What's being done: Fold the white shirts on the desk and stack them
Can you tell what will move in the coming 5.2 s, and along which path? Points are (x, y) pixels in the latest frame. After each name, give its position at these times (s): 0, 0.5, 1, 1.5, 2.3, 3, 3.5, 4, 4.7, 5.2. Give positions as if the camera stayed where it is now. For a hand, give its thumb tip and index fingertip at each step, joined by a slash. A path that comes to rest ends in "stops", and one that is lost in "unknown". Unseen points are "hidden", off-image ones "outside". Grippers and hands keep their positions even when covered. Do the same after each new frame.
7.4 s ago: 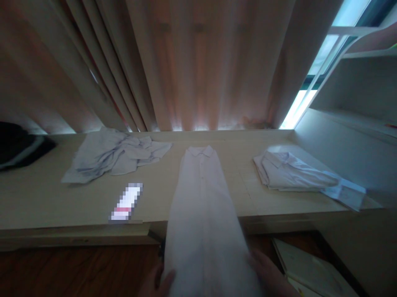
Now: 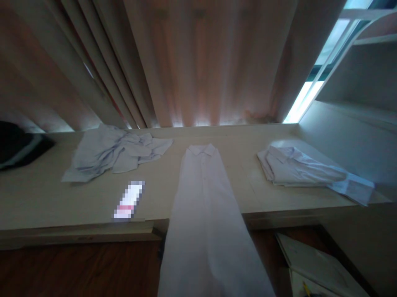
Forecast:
white collared button-up shirt: hidden (206, 217) (204, 213) (205, 207) (203, 193) stops

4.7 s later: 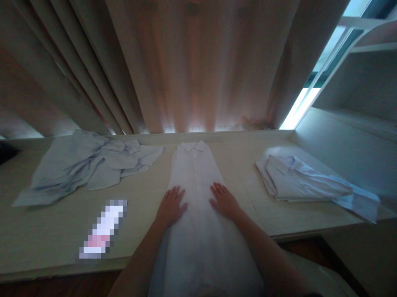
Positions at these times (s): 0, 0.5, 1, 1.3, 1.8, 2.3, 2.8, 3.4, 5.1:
white collared button-up shirt: (198, 214) (199, 217) (199, 221) (198, 222) (199, 223) (200, 224) (200, 224) (198, 224) (197, 220)
left hand: (185, 203)/(184, 191) (186, 206)/(184, 192) (153, 250)/(166, 239) (154, 260)/(168, 246) (153, 260)/(167, 247) (137, 265)/(150, 247) (109, 239)/(102, 231) (154, 262)/(154, 266) (165, 232)/(165, 234)
right hand: (210, 200)/(211, 187) (210, 201)/(211, 188) (249, 239)/(235, 227) (244, 247)/(230, 238) (243, 247)/(232, 237) (253, 256)/(245, 239) (254, 253)/(243, 238) (244, 243)/(242, 247) (233, 218)/(235, 222)

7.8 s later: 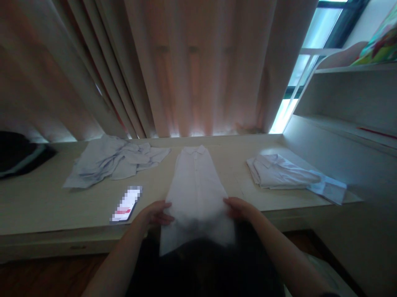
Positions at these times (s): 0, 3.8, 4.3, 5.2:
white collared button-up shirt: (197, 198) (195, 181) stops
left hand: (175, 204)/(173, 204) (176, 180)/(177, 179) stops
right hand: (222, 199)/(223, 202) (219, 182)/(216, 177) (219, 179)/(220, 177) (215, 180)/(213, 179)

